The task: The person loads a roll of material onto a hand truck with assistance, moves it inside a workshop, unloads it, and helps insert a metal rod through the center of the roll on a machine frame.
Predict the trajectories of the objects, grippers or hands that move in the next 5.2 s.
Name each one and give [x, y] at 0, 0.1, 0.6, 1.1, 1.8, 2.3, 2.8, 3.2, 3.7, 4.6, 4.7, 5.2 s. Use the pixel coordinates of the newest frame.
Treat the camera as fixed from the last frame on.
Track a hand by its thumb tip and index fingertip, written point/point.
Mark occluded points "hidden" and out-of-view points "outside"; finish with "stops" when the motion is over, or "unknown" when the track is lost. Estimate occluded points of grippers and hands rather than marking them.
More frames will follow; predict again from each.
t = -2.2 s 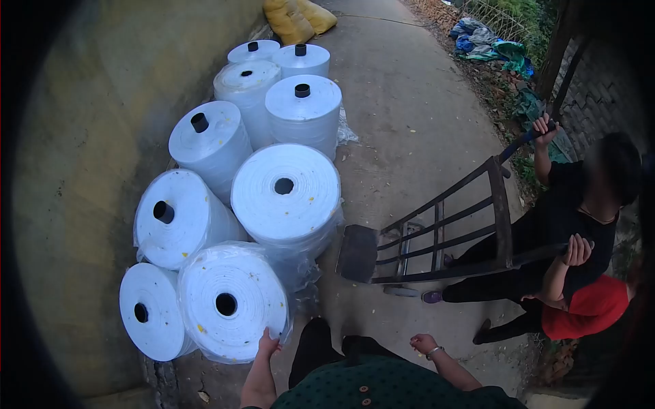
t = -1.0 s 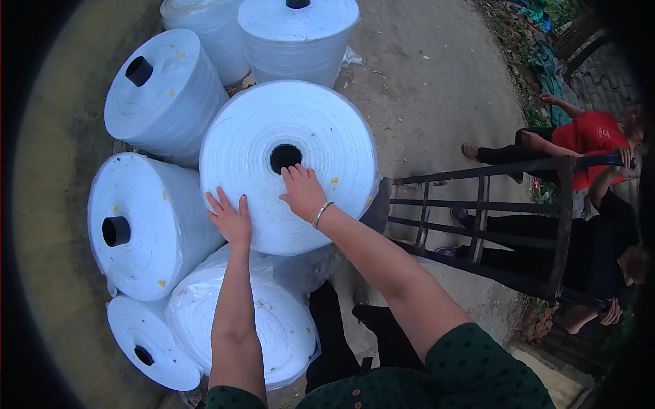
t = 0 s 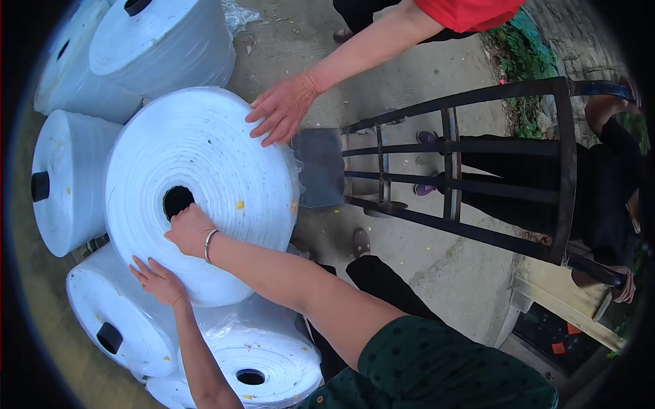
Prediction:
large white plastic film roll: [204, 194] [203, 196] [204, 195] [205, 198] [211, 202] [210, 203] [217, 198] [214, 194] [214, 197] [234, 196] [250, 195] [262, 187]
left hand: [150, 261]/[134, 257] [149, 263]/[133, 259] [148, 267]/[132, 263] [148, 270]/[131, 266] [144, 269]/[128, 260] [142, 266]/[126, 255] [137, 273]/[122, 263] [141, 278]/[125, 269] [149, 279]/[131, 271] [183, 326]/[161, 334] [212, 332]/[182, 342] [189, 327]/[190, 314]
right hand: [174, 238]/[184, 233] [167, 237]/[182, 232] [169, 252]/[175, 231] [234, 275]/[217, 245] [239, 281]/[231, 239] [242, 275]/[236, 239] [166, 263]/[181, 245] [162, 270]/[185, 258] [172, 274]/[192, 256] [221, 275]/[236, 261] [253, 272]/[264, 259] [267, 261]/[265, 247]

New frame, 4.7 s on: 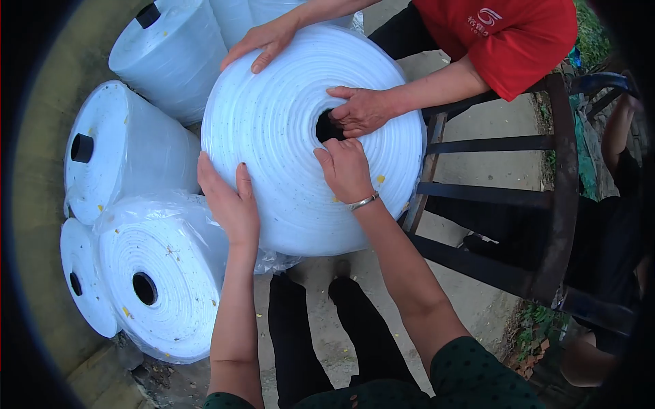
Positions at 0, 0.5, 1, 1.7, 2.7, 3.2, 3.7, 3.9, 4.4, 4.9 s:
large white plastic film roll: [312, 141] [290, 130] [286, 151] [350, 151] [406, 174] [451, 182] [561, 252] [570, 268] [570, 322] hidden
left hand: [242, 166]/[205, 154] [205, 165]/[213, 162] [234, 180]/[244, 181] [246, 162]/[257, 163] [249, 170]/[260, 173] [257, 177]/[273, 178] [523, 237]/[542, 199] [539, 275]/[556, 244] [519, 380]/[523, 351] [573, 396]/[576, 364]
right hand: [318, 151]/[327, 153] [329, 156]/[333, 148] [327, 154]/[336, 151] [414, 187]/[415, 183] [481, 234]/[483, 226] [525, 261]/[546, 245] [533, 277]/[545, 275] [547, 319]/[529, 326] [507, 366]/[493, 347] [605, 340]/[594, 298]

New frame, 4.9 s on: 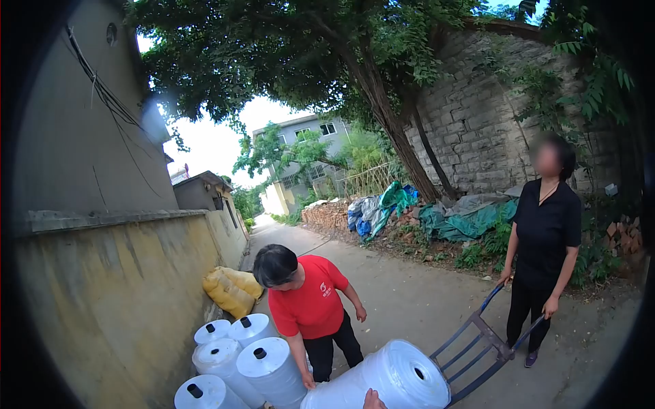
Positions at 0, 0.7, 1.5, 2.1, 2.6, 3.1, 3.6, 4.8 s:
large white plastic film roll: [379, 387] [379, 387] [379, 387] [356, 396] [356, 381] [359, 366] [373, 366] [469, 359]
left hand: [386, 386]/[384, 382] [388, 394]/[400, 392] [363, 407]/[369, 406] [368, 400]/[390, 398] outside [336, 394]/[329, 394] [350, 390]/[333, 386] [416, 378]/[398, 375]
right hand: [386, 363]/[378, 366] [386, 357]/[381, 354] outside [413, 393]/[419, 393] [401, 389]/[412, 376] [376, 366]/[383, 354] [378, 364]/[385, 354] [487, 343]/[495, 333]

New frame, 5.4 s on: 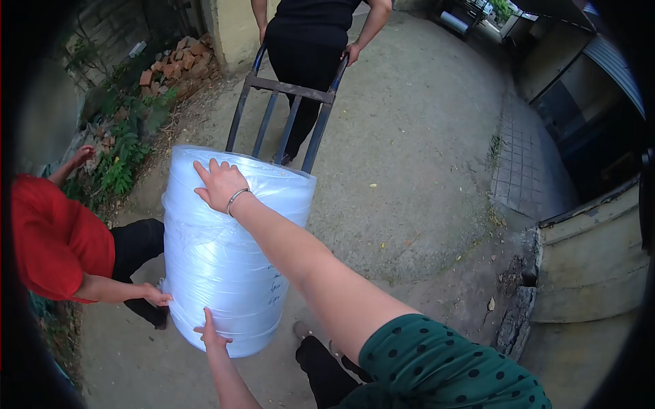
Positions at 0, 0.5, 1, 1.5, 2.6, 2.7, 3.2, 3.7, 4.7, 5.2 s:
large white plastic film roll: [233, 245] [307, 79] [374, 34] [409, 20] [465, 30] [470, 33] [499, 54] [532, 90] [581, 143] [596, 159]
left hand: [204, 308]/[198, 331] [257, 145]/[226, 176] [331, 75]/[305, 90] [386, 40]/[365, 43] [430, 28]/[425, 34] [434, 30]/[430, 35] [465, 39]/[460, 43] [503, 73]/[501, 78] [566, 130]/[564, 134] [586, 145]/[584, 146]
right hand: [202, 192]/[201, 165] [304, 48]/[310, 39] [373, 16]/[375, 12] [412, 9]/[414, 7] [471, 24]/[474, 24] [476, 27]/[479, 27] [507, 48]/[511, 49] [541, 81]/[545, 81] [593, 140]/[595, 142] [591, 178]/[591, 181]

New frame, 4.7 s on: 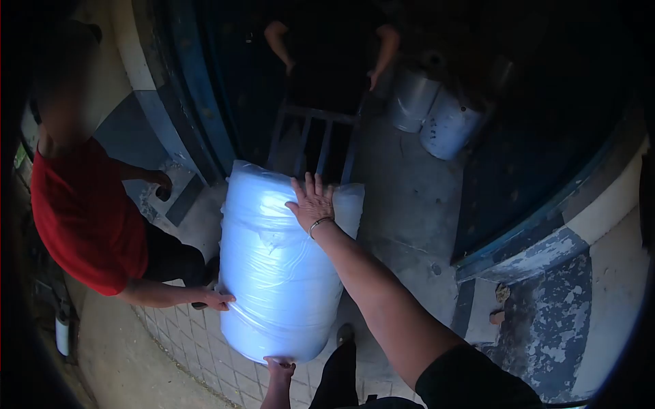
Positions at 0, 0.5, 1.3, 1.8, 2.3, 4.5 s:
large white plastic film roll: [285, 261] [251, 39] stops
left hand: [262, 356]/[278, 355] [302, 245]/[304, 250] [305, 153]/[306, 158] [315, 81]/[314, 85] [319, 55]/[319, 59] [278, 24]/[279, 25]
right hand: [291, 206]/[296, 182] [470, 322]/[475, 318] [384, 119]/[385, 121] [416, 130]/[416, 132] [386, 83]/[386, 85] [310, 24]/[310, 26]

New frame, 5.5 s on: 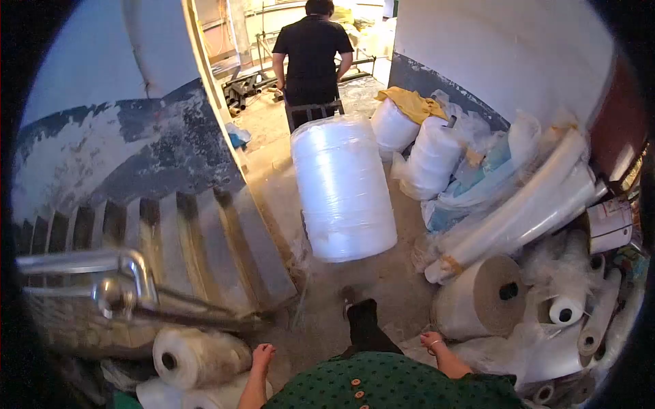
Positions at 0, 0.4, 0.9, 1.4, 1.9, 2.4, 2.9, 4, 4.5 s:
large white plastic film roll: [343, 189] [343, 189] [317, 115] [314, 108] [313, 104] [310, 95] [303, 91] [326, 71] [339, 64]
left hand: [270, 347]/[271, 347] [261, 283]/[264, 287] [274, 179]/[269, 183] [316, 136]/[295, 140] [312, 133]/[292, 133] [309, 112]/[290, 115] [297, 109]/[282, 110] [310, 83]/[304, 80] [322, 75]/[318, 71]
right hand: [417, 338]/[420, 338] [373, 233]/[378, 234] [330, 141]/[343, 130] [324, 131]/[340, 119] [320, 128]/[337, 117] [315, 118]/[332, 110] [305, 110]/[321, 106] [315, 89]/[329, 89] [327, 79]/[339, 80]

